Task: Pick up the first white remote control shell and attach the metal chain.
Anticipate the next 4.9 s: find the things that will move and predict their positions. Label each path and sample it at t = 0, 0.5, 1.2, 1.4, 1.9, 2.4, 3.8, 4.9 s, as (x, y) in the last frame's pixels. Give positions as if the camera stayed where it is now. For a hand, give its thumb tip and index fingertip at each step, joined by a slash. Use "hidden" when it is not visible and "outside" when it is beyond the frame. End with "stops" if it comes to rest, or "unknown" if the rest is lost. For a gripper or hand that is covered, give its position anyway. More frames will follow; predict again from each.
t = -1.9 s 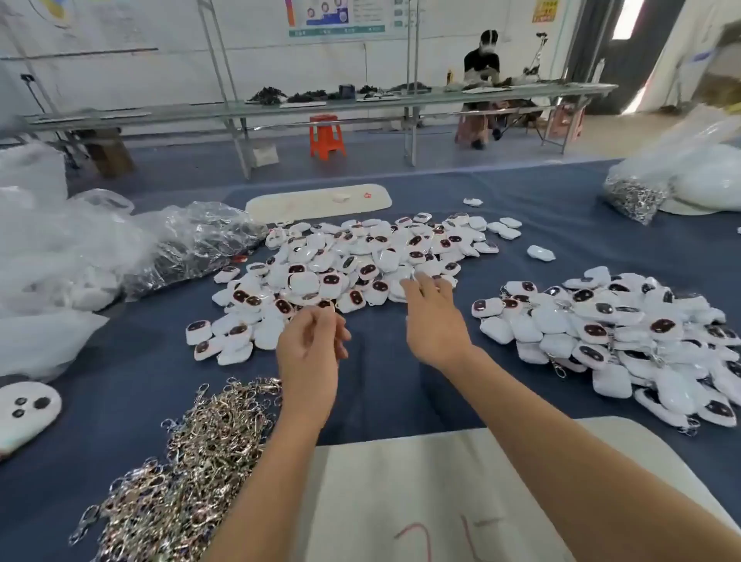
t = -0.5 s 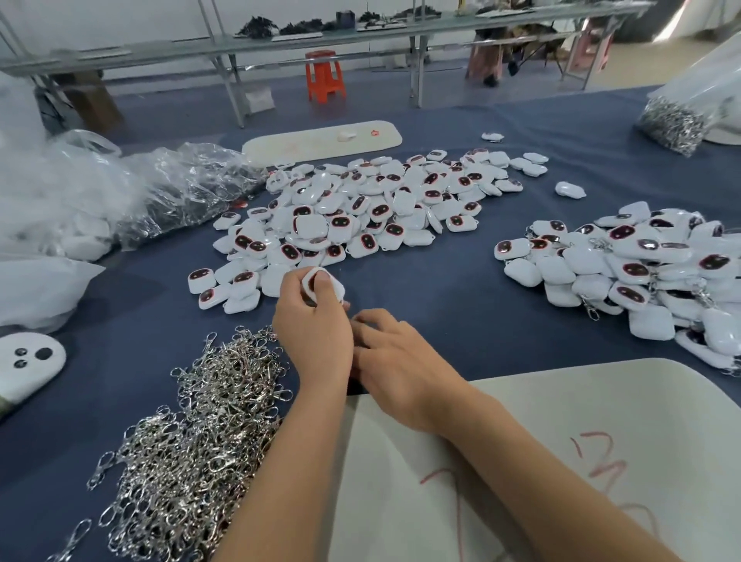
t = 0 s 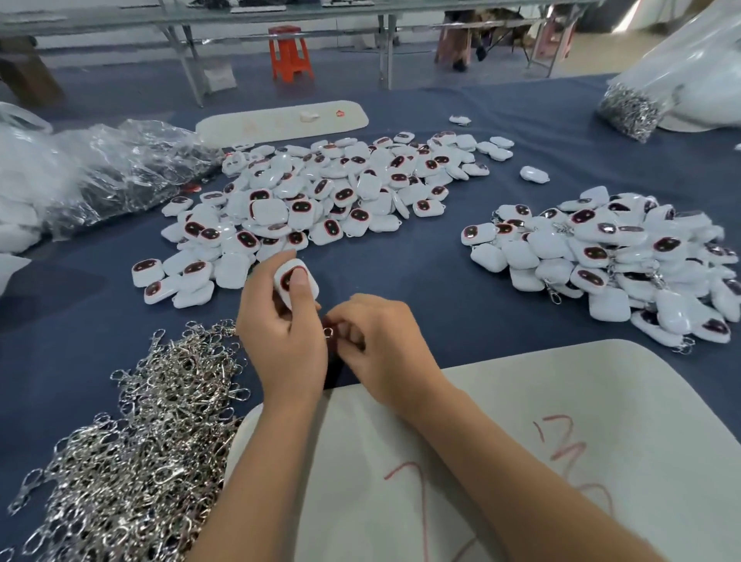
white remote shell with dark red button panel: (296, 283) (338, 296) (345, 303) (343, 312) (351, 313) (344, 315) (343, 313) (326, 306)
metal keychain clasp: (329, 333) (391, 313) (384, 307) (381, 310) (380, 313) (383, 312) (383, 314) (354, 282)
left hand: (290, 270)/(294, 253) (339, 284)/(342, 262) (360, 294)/(374, 287) (371, 301)/(373, 305) (368, 305)/(370, 308) (371, 306)/(375, 310) (373, 301)/(379, 308) (346, 281)/(353, 287)
right hand: (344, 336)/(333, 329) (400, 301)/(391, 298) (382, 304)/(395, 292) (380, 308)/(395, 297) (385, 308)/(380, 302) (385, 304)/(382, 300) (382, 297)/(390, 303) (370, 307)/(369, 308)

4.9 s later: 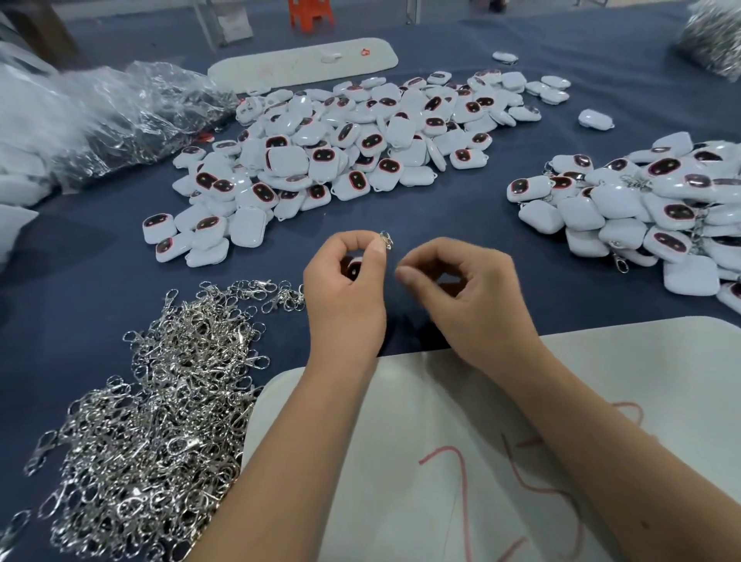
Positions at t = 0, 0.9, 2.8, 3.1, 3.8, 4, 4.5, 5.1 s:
white remote shell with dark red button panel: (353, 268) (442, 255) (451, 256) (449, 264) (441, 265) (450, 258) (455, 254) (455, 249)
metal keychain clasp: (386, 241) (417, 276) (421, 281) (422, 283) (419, 283) (421, 282) (424, 282) (418, 285)
left hand: (376, 239)/(384, 247) (399, 279)/(408, 278) (409, 278)/(413, 266) (407, 282)/(422, 280) (396, 289)/(411, 288) (404, 274)/(412, 281) (415, 276)/(420, 274) (407, 268)/(419, 272)
right hand: (403, 270)/(403, 271) (441, 248)/(426, 238) (429, 251)/(447, 245) (431, 255)/(447, 251) (428, 251)/(448, 252) (442, 239)/(459, 248) (454, 231)/(468, 246) (455, 230)/(450, 228)

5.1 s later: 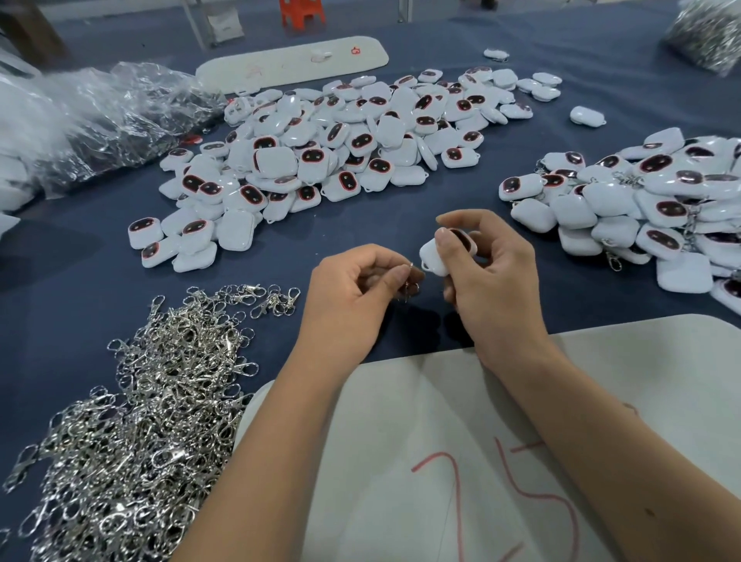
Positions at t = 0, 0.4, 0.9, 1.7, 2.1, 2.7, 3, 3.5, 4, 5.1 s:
white remote shell with dark red button panel: (446, 250) (444, 251) (446, 253) (446, 258) (449, 262) (450, 260) (456, 259) stops
metal keychain clasp: (409, 287) (408, 296) (410, 296) (413, 297) (415, 295) (421, 286) (431, 293) (439, 282) (439, 282) (431, 291)
left hand: (398, 270)/(410, 274) (397, 276)/(410, 283) (406, 286)/(419, 288) (398, 273)/(409, 284) (394, 276)/(403, 283) (389, 282)/(402, 285) (405, 279)/(410, 289) (416, 269)/(419, 278) (415, 279)/(417, 287) (420, 278)/(424, 280)
right hand: (445, 230)/(441, 229) (441, 231)/(434, 231) (437, 236)/(432, 231) (435, 242)/(434, 239) (438, 243)/(446, 250) (447, 241)/(449, 252) (451, 243)/(448, 250) (454, 231)/(442, 246) (461, 241)/(449, 251) (451, 235)/(445, 249)

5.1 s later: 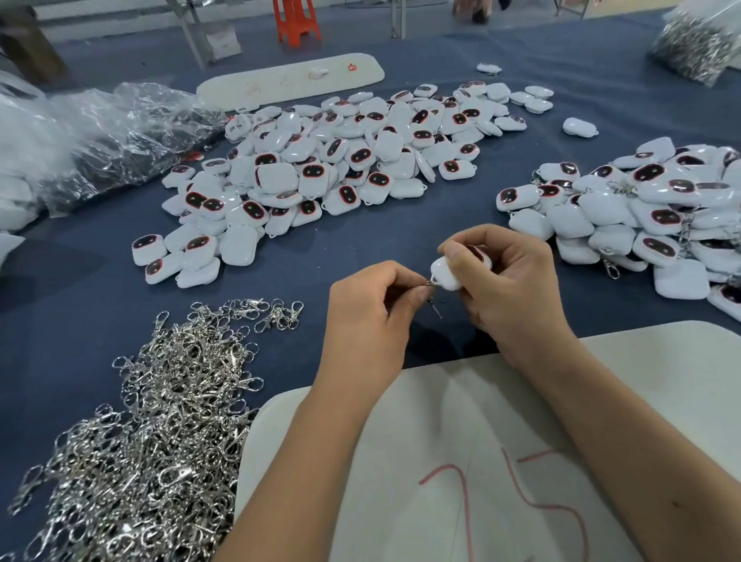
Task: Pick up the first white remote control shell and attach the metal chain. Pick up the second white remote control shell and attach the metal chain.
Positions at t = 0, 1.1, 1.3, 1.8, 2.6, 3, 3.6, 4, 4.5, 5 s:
white remote shell with dark red button panel: (460, 267) (429, 260) (430, 263) (434, 258) (431, 262) (431, 259) (453, 248) (549, 220) hidden hidden
metal keychain clasp: (433, 302) (413, 290) (413, 289) (412, 289) (412, 291) (411, 289) (432, 278) hidden hidden hidden
left hand: (422, 290)/(426, 292) (396, 266)/(399, 264) (394, 273)/(400, 272) (394, 273)/(398, 264) (384, 283)/(389, 290) (393, 278)/(401, 274) (412, 262)/(418, 269) (508, 216)/(515, 217) (446, 246)/(471, 232) (282, 253)/(297, 241)
right hand: (452, 247)/(446, 260) (430, 254)/(421, 244) (432, 252)/(424, 250) (435, 251)/(428, 241) (428, 255)/(425, 245) (434, 251)/(423, 239) (444, 251)/(448, 223) (537, 224)/(566, 199) (474, 239)/(473, 206) (344, 286)/(335, 277)

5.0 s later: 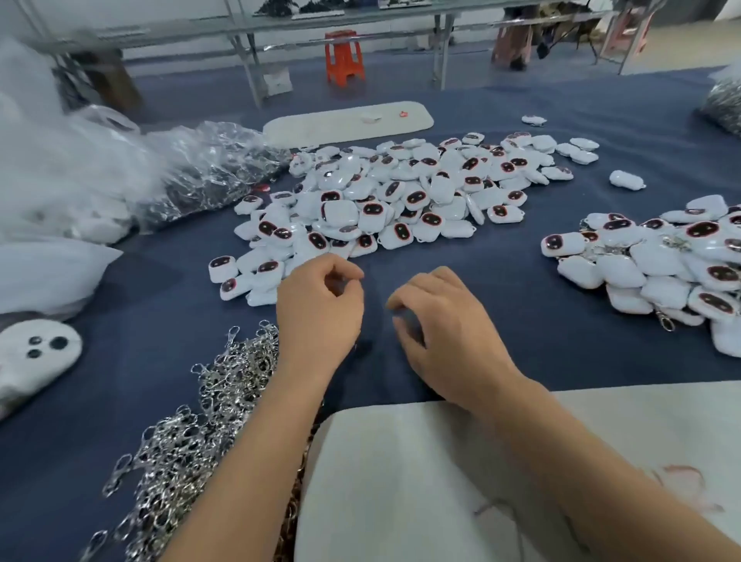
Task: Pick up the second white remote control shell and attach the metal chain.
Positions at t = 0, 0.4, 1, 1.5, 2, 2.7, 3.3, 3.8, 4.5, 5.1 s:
white remote shell with dark red button panel: (307, 281) (308, 290) (400, 272) (471, 322) (472, 326) (485, 305) stops
metal keychain clasp: hidden (463, 325) hidden hidden hidden (453, 320) (453, 323) (446, 317) (438, 308) (438, 310)
left hand: (347, 282)/(363, 273) (309, 300)/(307, 278) (372, 257)/(379, 283) (432, 330)/(444, 317) (435, 337)/(441, 321) (436, 306)/(442, 311) (439, 312)/(443, 311) (438, 313)/(440, 316) (428, 305)/(430, 313) (425, 303)/(428, 309)
right hand: (402, 317)/(393, 308) (344, 300)/(333, 285) (380, 275)/(400, 271) (454, 305)/(462, 316) (451, 319)/(459, 314) (448, 293)/(452, 306) (446, 299)/(444, 292) (442, 297)/(443, 294) (442, 311)/(440, 307) (448, 304)/(442, 300)

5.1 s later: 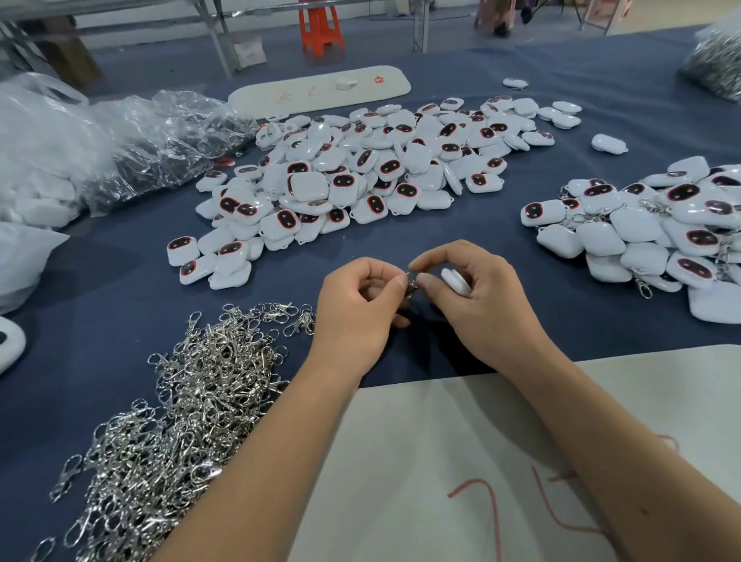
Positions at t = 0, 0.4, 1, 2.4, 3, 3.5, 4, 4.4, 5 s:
white remote shell with dark red button panel: (456, 282) (459, 281) (456, 285) (457, 286) (463, 285) (452, 291) (462, 286) (453, 291) (469, 252)
right hand: (422, 279)/(416, 275) (421, 279)/(416, 282) (429, 280)/(416, 277) (432, 275)/(423, 278) (427, 277)/(422, 280) (443, 291)/(427, 287) (422, 281)/(420, 283) (435, 282)/(425, 284) (453, 251)/(453, 222)

